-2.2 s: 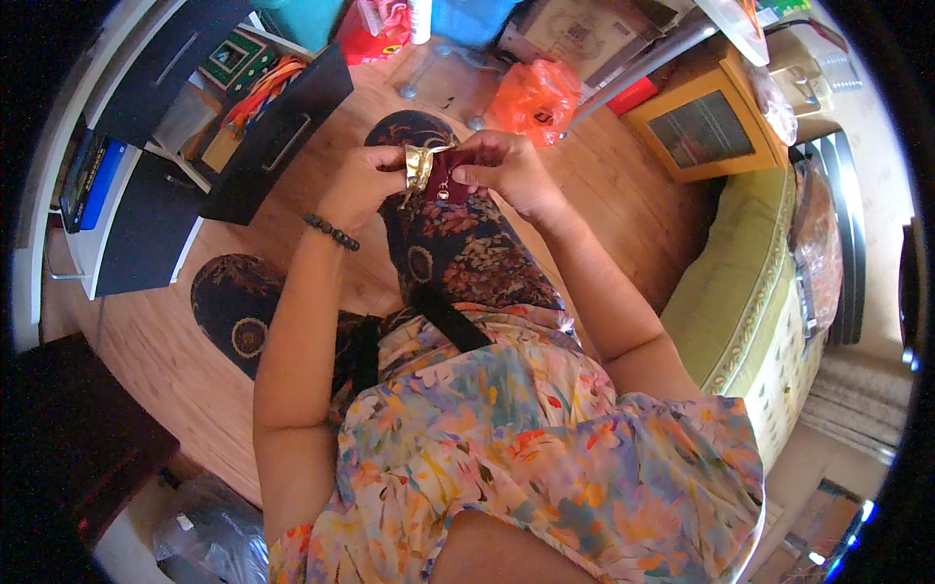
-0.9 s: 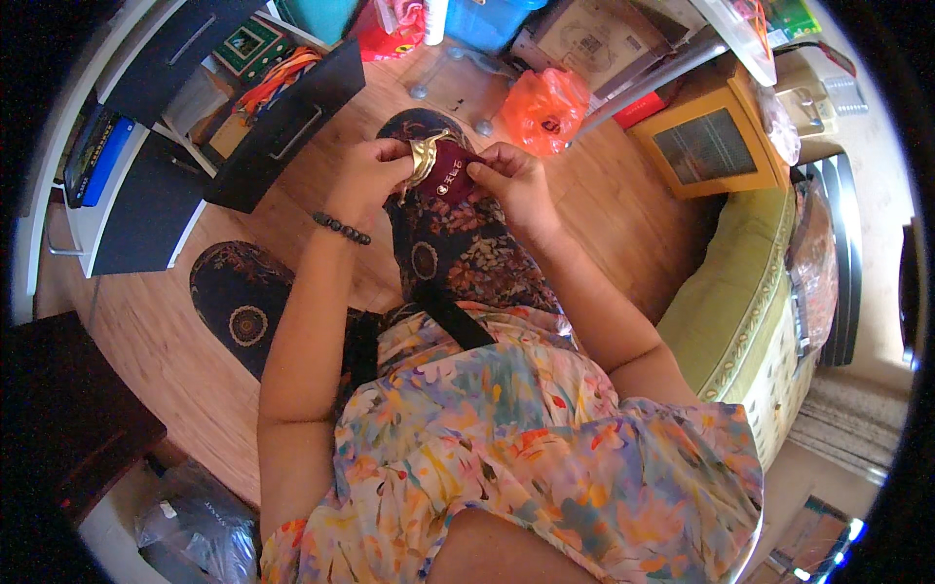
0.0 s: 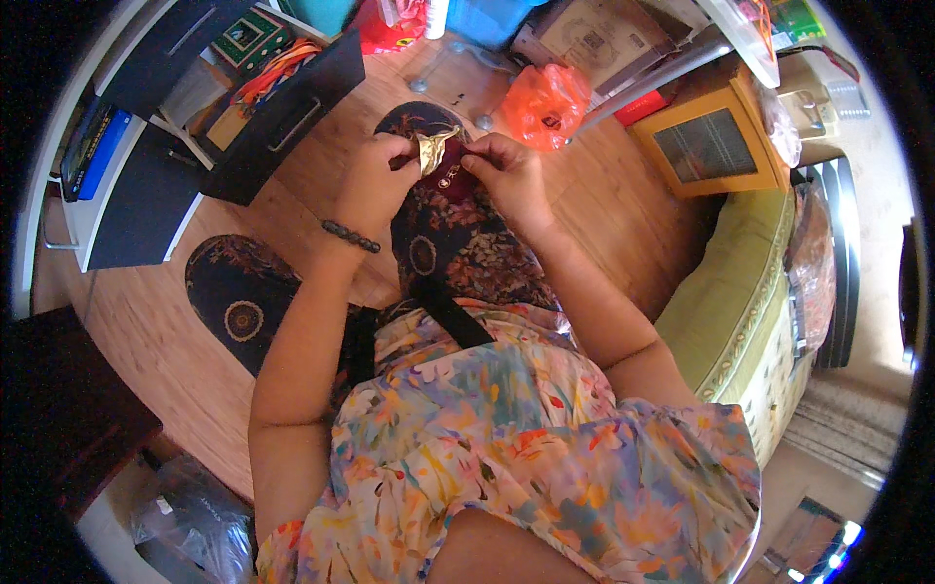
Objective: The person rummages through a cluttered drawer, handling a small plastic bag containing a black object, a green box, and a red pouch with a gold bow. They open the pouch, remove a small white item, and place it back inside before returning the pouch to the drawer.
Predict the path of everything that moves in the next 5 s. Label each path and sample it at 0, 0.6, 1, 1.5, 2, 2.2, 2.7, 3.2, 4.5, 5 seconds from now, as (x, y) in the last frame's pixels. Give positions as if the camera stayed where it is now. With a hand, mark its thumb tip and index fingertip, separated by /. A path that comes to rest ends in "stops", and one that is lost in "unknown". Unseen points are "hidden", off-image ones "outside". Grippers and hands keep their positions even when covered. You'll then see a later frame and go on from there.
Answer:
dark red drawstring pouch with gold top: (449, 166) (452, 167) (454, 170) (456, 170) (460, 166) (466, 166) (470, 168) (483, 179) (460, 172) (448, 174)
white jade pendant on a dark cord: hidden (414, 137) (412, 130) (406, 124) (409, 138) (411, 145) (398, 144) (391, 175) hidden hidden
left hand: (422, 162)/(416, 152) (394, 134)/(398, 130) (390, 129)/(397, 123) (384, 136)/(389, 105) (390, 146)/(400, 111) (390, 149)/(400, 114) (376, 127)/(385, 107) (391, 129)/(405, 132) (428, 188)/(433, 191) (429, 187)/(440, 187)
right hand: (463, 161)/(465, 154) (475, 159)/(470, 151) (479, 166)/(475, 159) (475, 170)/(471, 159) (481, 156)/(471, 152) (486, 158)/(478, 155) (492, 159)/(481, 153) (497, 166)/(482, 152) (469, 137)/(463, 133) (462, 150)/(458, 139)

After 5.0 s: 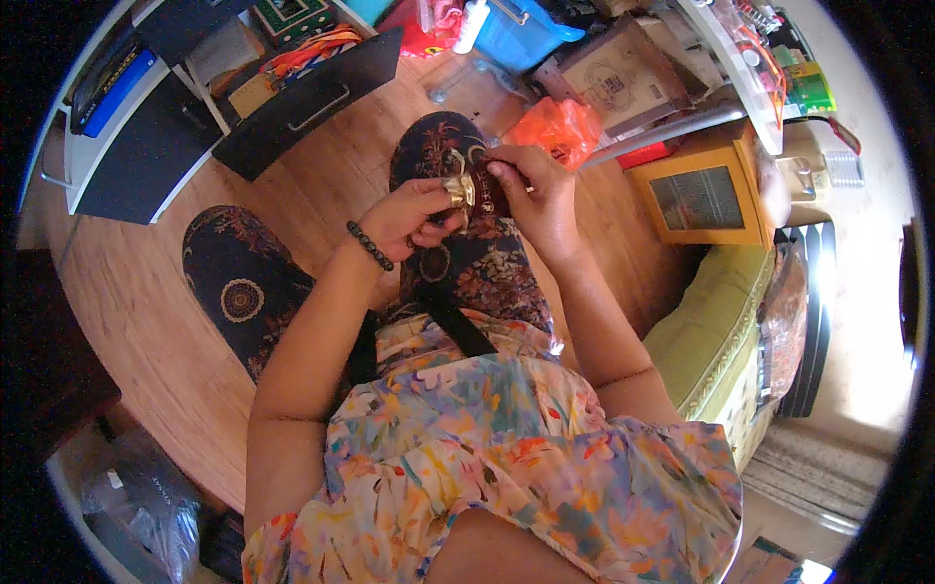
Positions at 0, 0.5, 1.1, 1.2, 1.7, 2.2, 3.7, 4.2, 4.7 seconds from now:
dark red drawstring pouch with gold top: (481, 187) (481, 189) (480, 175) (480, 175) (486, 189) (481, 200) stops
small white printed card: hidden hidden hidden hidden (444, 150) (444, 139) (470, 139) (508, 132) (488, 157)
left hand: (458, 196)/(467, 198) (460, 191)/(470, 186) (451, 170)/(454, 170) (449, 164)/(450, 165) (426, 147)/(423, 154) (423, 137)/(420, 141) (435, 139)/(434, 146) (440, 114)/(458, 133) (396, 108)/(426, 104)
right hand: (499, 167)/(497, 156) (502, 168)/(500, 160) (507, 166)/(505, 161) (508, 170)/(505, 166) (512, 187)/(512, 182) (501, 212)/(513, 195) (506, 137)/(489, 130) (499, 138)/(501, 119) (453, 158)/(457, 145)

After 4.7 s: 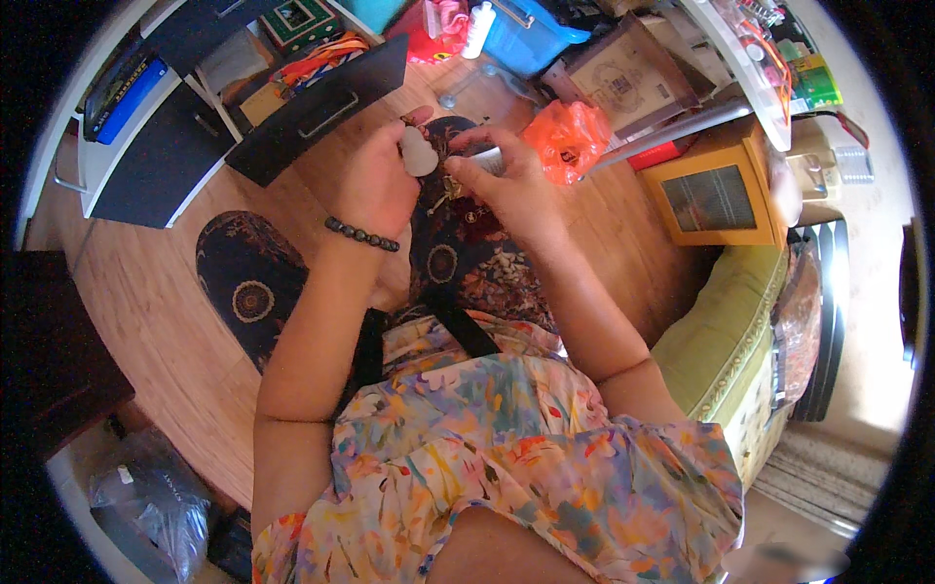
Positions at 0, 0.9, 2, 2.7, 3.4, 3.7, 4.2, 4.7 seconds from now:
white jade pendant on a dark cord: (418, 153) (461, 116) (458, 95) (452, 92) (412, 130) (410, 153) (420, 116) (413, 104)
small white printed card: (488, 161) (507, 137) (511, 108) (503, 103) (468, 126) (461, 131) (472, 120) (466, 113)
left hand: (398, 115)/(427, 110) (420, 122)/(428, 129) (412, 103)/(405, 64) (434, 126)/(429, 117) (408, 132)/(420, 122) (364, 87)/(379, 100) (377, 92)/(405, 92) (388, 95)/(411, 87)
right hand: (454, 162)/(458, 150) (485, 127)/(482, 119) (486, 101)/(485, 93) (470, 100)/(474, 93) (438, 132)/(434, 118) (431, 143)/(432, 140) (444, 122)/(437, 112) (439, 112)/(435, 104)

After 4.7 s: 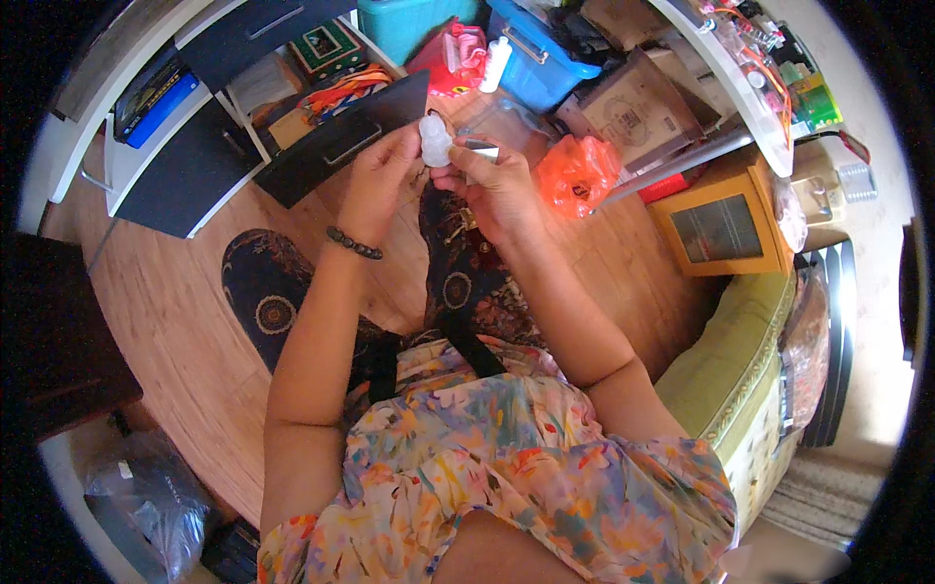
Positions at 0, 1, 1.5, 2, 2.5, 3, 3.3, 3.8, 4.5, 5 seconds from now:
white jade pendant on a dark cord: (434, 140) (398, 110) (375, 101) (421, 169) (399, 139) (399, 152) (417, 166) (421, 172) (431, 138) (443, 153)
small white printed card: (482, 150) (442, 168) (467, 159) (470, 161) (465, 136) (466, 160) (462, 153) (463, 144) (484, 148) (538, 161)
left hand: (412, 131)/(432, 123) (379, 108)/(397, 93) (362, 103)/(380, 86) (415, 162)/(430, 165) (389, 136)/(407, 122) (392, 145)/(409, 144) (414, 158)/(428, 161) (413, 166)/(427, 157) (421, 134)/(431, 121) (438, 148)/(436, 137)
right hand: (457, 149)/(454, 141) (412, 178)/(407, 171) (434, 156)/(430, 155) (442, 153)/(440, 156) (432, 146)/(431, 139) (447, 168)/(445, 160) (445, 159)/(441, 150) (446, 149)/(446, 135) (453, 143)/(450, 139) (509, 158)/(509, 149)

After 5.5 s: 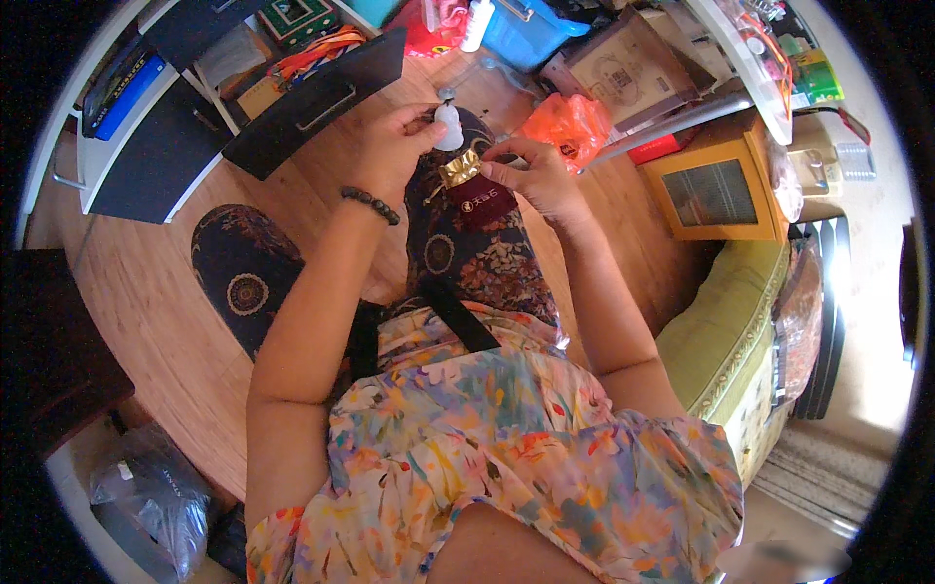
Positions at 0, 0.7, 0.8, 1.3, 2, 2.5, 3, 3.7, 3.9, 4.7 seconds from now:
dark red drawstring pouch with gold top: (476, 194) (477, 195) (478, 196) (476, 195) (476, 200) (480, 191) (497, 173) (485, 158) (484, 158) (466, 163)
white jade pendant on a dark cord: (447, 127) (455, 144) (456, 144) (467, 144) hidden hidden hidden hidden hidden hidden
small white printed card: (511, 162) (516, 168) (517, 168) (518, 169) (512, 171) (526, 173) (533, 171) (536, 156) (549, 140) hidden
left hand: (444, 125)/(441, 108) (455, 152)/(454, 131) (457, 153)/(457, 134) (455, 149)/(462, 126) (461, 165)/(461, 160) (475, 163)/(475, 157) (473, 153)/(496, 137) (471, 132)/(468, 129) (472, 133)/(469, 129) (470, 133)/(475, 125)
right hand: (487, 169)/(488, 163) (488, 171)/(488, 164) (489, 172)/(490, 164) (491, 172)/(491, 162) (488, 176)/(486, 166) (496, 171)/(498, 161) (504, 166)/(505, 154) (529, 155)/(525, 137) (536, 147)/(534, 122) (498, 153)/(496, 144)

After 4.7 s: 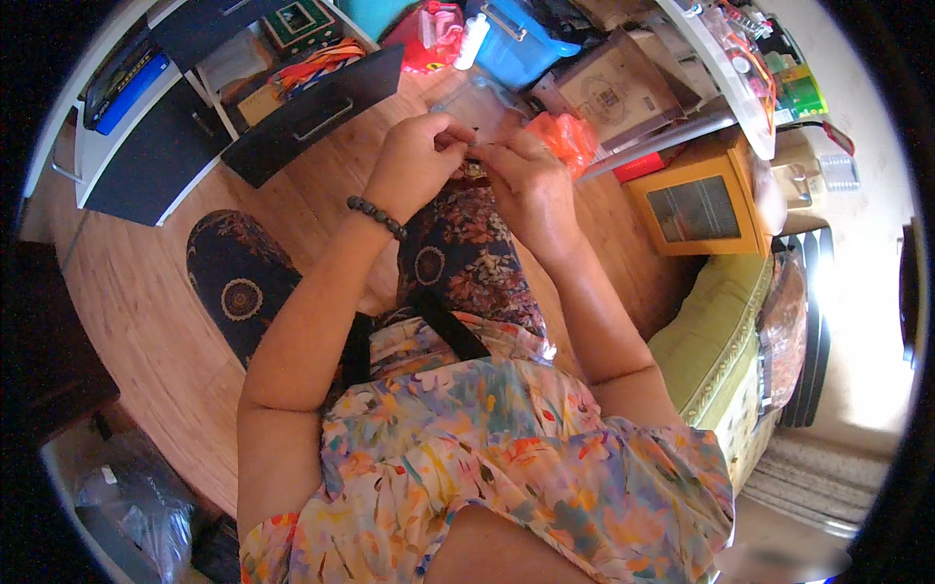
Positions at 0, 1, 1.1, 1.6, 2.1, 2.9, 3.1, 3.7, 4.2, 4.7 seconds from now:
left hand: (465, 148)/(469, 141) (458, 149)/(466, 135) (456, 148)/(466, 139) (456, 160)/(465, 151) (459, 160)/(455, 155) (465, 182)/(459, 169) (461, 186)/(456, 168) (455, 156)/(457, 138) (407, 143)/(428, 125) (455, 162)/(447, 156)
right hand: (492, 167)/(490, 159) (494, 171)/(489, 160) (503, 167)/(503, 149) (497, 172)/(493, 155) (497, 181)/(492, 172) (495, 169)/(497, 163) (491, 171)/(493, 166) (484, 166)/(483, 148) (517, 150)/(518, 149) (494, 146)/(494, 144)

